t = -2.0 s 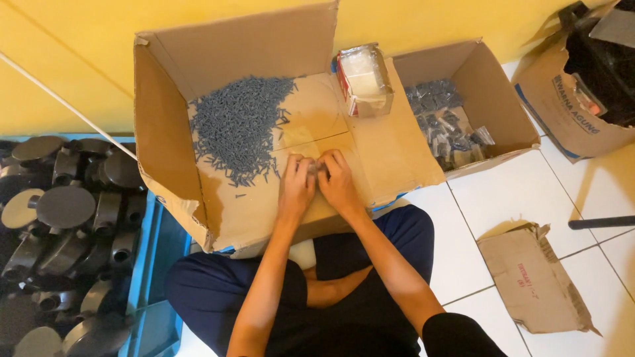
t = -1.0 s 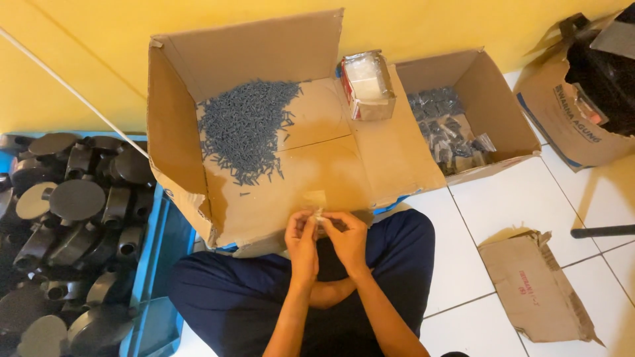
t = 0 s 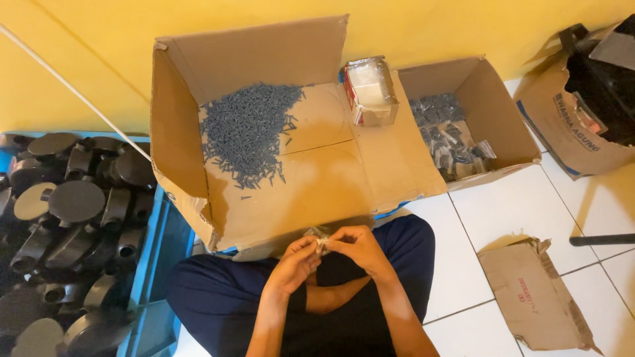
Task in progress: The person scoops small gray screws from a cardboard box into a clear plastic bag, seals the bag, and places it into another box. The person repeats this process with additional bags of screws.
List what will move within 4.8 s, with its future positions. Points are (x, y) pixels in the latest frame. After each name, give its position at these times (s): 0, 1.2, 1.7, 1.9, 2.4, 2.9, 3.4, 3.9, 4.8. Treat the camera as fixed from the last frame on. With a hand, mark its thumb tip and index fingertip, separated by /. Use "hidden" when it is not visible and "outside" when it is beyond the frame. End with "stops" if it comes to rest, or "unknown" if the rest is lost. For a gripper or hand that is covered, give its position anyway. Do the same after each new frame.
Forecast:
small clear plastic bag: (317, 239) (324, 143) (321, 3) (319, 0) (312, 3) outside (302, 4) (297, 2) (297, 9)
left hand: (317, 243)/(320, 244) (334, 171)/(316, 141) (309, 23)/(315, 19) (313, 25)/(321, 22) (294, 28)/(307, 24) (287, 9)/(297, 3) (293, 22)/(301, 21) (282, 19)/(292, 7) (286, 23)/(287, 11)
right hand: (325, 243)/(324, 242) (335, 165)/(338, 148) (325, 34)/outside (336, 23)/outside (321, 23)/(320, 18) (319, 4)/(315, 3) (319, 7)/(320, 17) (311, 11)/(309, 9) (310, 20)/(305, 9)

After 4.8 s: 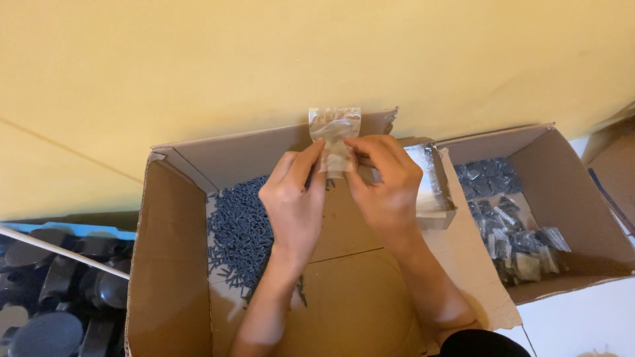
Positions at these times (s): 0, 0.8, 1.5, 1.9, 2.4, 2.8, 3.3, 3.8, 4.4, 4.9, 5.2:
small clear plastic bag: (334, 139) (335, 161) (334, 149) (336, 148) (346, 144) (344, 166) (344, 176) (357, 190) (369, 192) (376, 172) (350, 182)
left hand: (319, 154)/(321, 144) (321, 171)/(332, 158) (314, 161)/(326, 156) (316, 156)/(325, 146) (331, 154)/(299, 109) (347, 166)/(340, 147) (335, 155)/(331, 148) (341, 171)/(346, 174) (341, 177)/(339, 191) (367, 178)/(369, 167) (342, 179)/(349, 163)
right hand: (352, 152)/(347, 142) (355, 179)/(354, 175) (348, 157)/(354, 161) (347, 156)/(350, 158) (349, 146)/(343, 154) (350, 160)/(352, 149) (347, 163)/(348, 155) (353, 170)/(352, 164) (372, 170)/(371, 164) (364, 160)/(364, 155) (359, 179)/(356, 148)

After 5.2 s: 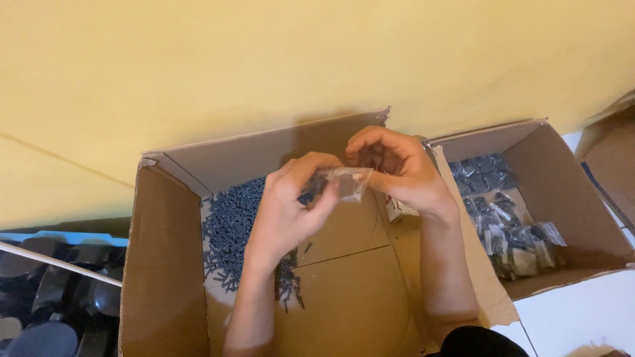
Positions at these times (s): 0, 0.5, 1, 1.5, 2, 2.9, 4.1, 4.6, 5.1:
small clear plastic bag: (344, 184) (344, 187) (342, 190) (345, 194) (347, 194) (330, 170) (350, 157) (352, 164) (346, 158)
left hand: (336, 182)/(343, 165) (335, 173)/(338, 171) (327, 171)/(329, 174) (338, 179)/(338, 176) (335, 172)/(330, 171) (318, 153)/(319, 148) (345, 171)/(323, 134) (343, 173)/(320, 133) (338, 173)/(321, 128)
right hand: (354, 181)/(350, 151) (352, 180)/(352, 169) (350, 178)/(351, 173) (355, 178)/(353, 176) (358, 181)/(356, 178) (349, 182)/(348, 189) (353, 172)/(357, 186) (362, 170)/(367, 185) (358, 164)/(358, 125)

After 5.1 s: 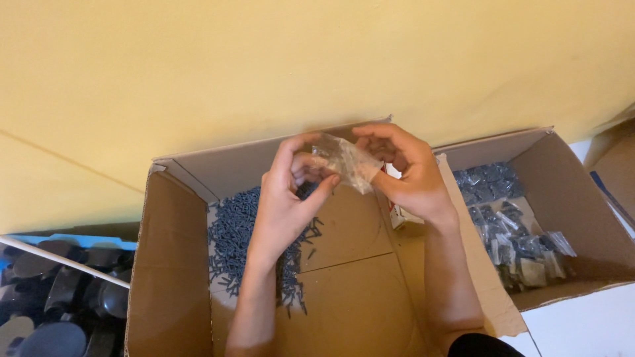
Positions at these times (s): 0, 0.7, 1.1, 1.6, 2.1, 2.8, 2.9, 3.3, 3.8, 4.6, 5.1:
small clear plastic bag: (345, 163) (337, 171) (373, 155) (350, 152) (344, 141) (338, 148) (336, 148) (336, 147) (337, 146) (341, 185) (340, 192)
left hand: (337, 178)/(321, 134) (338, 180)/(323, 140) (330, 181)/(320, 148) (367, 181)/(370, 205) (344, 171)/(323, 144) (313, 168)/(324, 153) (318, 167)/(331, 159) (318, 167)/(331, 163) (318, 167)/(332, 161) (328, 182)/(306, 144) (336, 174)/(329, 159)
right hand: (357, 169)/(357, 131) (352, 155)/(353, 153) (392, 130)/(394, 135) (370, 137)/(375, 140) (364, 147)/(374, 144) (360, 152)/(365, 156) (356, 148)/(361, 158) (359, 146)/(359, 158) (360, 144)/(358, 152) (345, 170)/(348, 169) (348, 167)/(350, 167)

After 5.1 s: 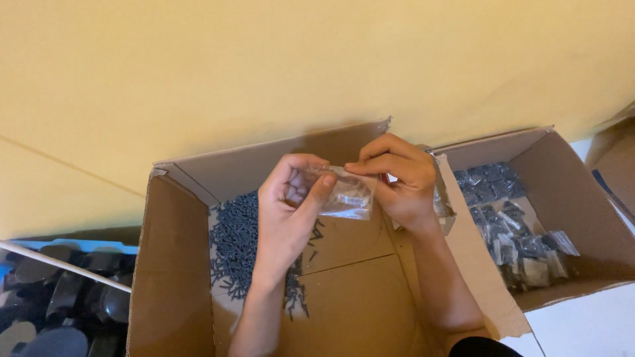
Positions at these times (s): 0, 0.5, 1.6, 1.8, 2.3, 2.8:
small clear plastic bag: (339, 193) (339, 191) (316, 181) (318, 180) stops
left hand: (335, 176)/(328, 161) (323, 172)/(319, 159) (292, 160)/(294, 160) (290, 161)/(293, 160) (292, 162)/(293, 164) (299, 158)/(300, 161)
right hand: (348, 168)/(349, 168) (350, 168)/(344, 166) (349, 172)/(337, 157) (345, 171)/(331, 157) (330, 185)/(316, 173) (329, 181)/(337, 196)

